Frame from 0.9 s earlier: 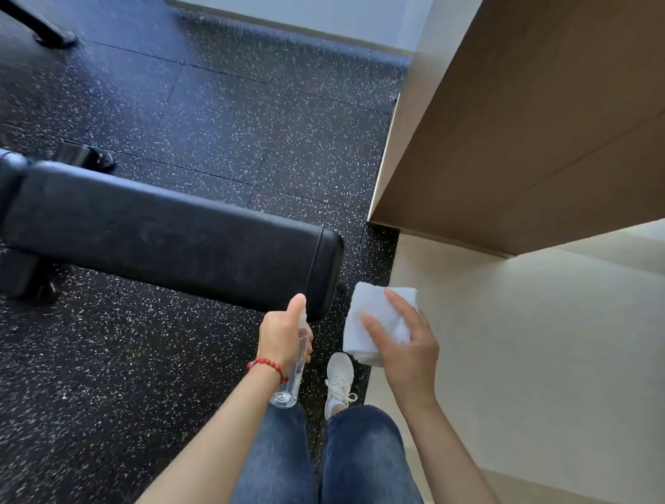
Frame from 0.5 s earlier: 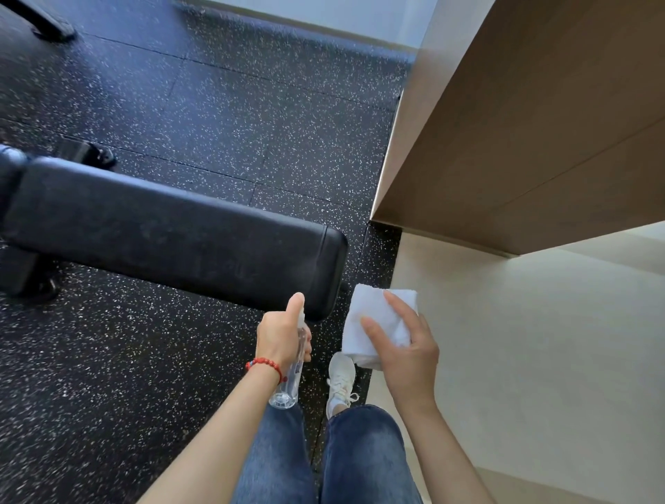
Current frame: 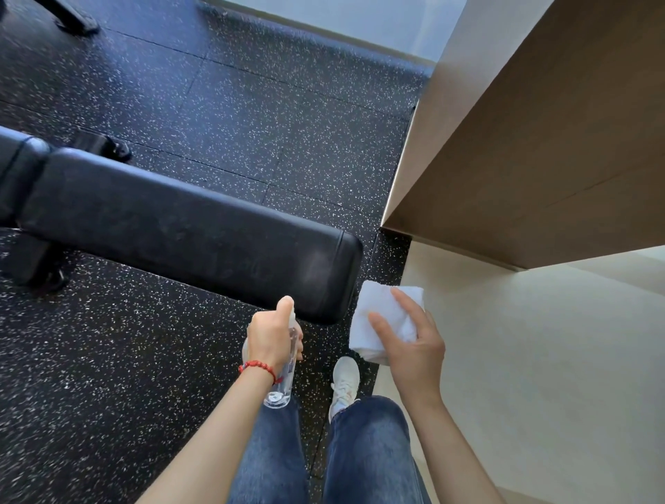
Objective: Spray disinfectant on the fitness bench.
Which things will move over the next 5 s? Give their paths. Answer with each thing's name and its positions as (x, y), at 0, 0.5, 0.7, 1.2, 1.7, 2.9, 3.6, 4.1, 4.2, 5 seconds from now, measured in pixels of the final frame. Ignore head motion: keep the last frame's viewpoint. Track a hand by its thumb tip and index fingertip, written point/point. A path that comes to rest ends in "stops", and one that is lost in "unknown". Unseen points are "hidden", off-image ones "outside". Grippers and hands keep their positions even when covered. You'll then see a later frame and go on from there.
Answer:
clear spray bottle: (285, 364) (159, 327) (123, 319) (58, 279) outside outside outside outside outside outside
folded white cloth: (384, 320) (266, 294) (221, 281) (154, 211) (74, 160) outside outside outside outside outside
left hand: (292, 293)/(302, 337) (178, 263)/(185, 305) (141, 249)/(147, 298) (59, 215)/(78, 254) outside/(8, 213) outside outside outside outside outside
right hand: (367, 314)/(390, 292) (254, 288)/(274, 267) (210, 277)/(228, 254) (140, 211)/(153, 181) (62, 167)/(64, 134) outside outside outside outside outside

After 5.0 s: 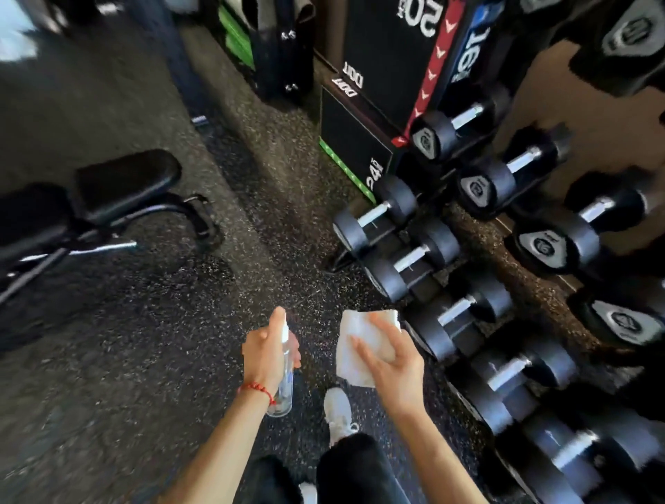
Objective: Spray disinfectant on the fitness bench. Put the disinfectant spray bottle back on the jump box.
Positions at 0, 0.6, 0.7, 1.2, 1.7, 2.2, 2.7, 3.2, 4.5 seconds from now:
clear spray bottle: (284, 370) (244, 237) (232, 214) (203, 131) (223, 56) (222, 11) outside outside outside
folded white cloth: (366, 346) (303, 207) (288, 187) (253, 111) (266, 45) (258, 9) outside outside outside
left hand: (281, 305)/(296, 351) (228, 195)/(251, 222) (216, 175)/(238, 203) (194, 100)/(211, 123) (214, 29)/(229, 48) outside/(229, 6) outside outside outside
right hand: (355, 339)/(365, 317) (291, 203)/(298, 189) (275, 182)/(283, 170) (243, 109)/(250, 98) (258, 42)/(264, 37) (253, 5)/(259, 1) outside outside outside

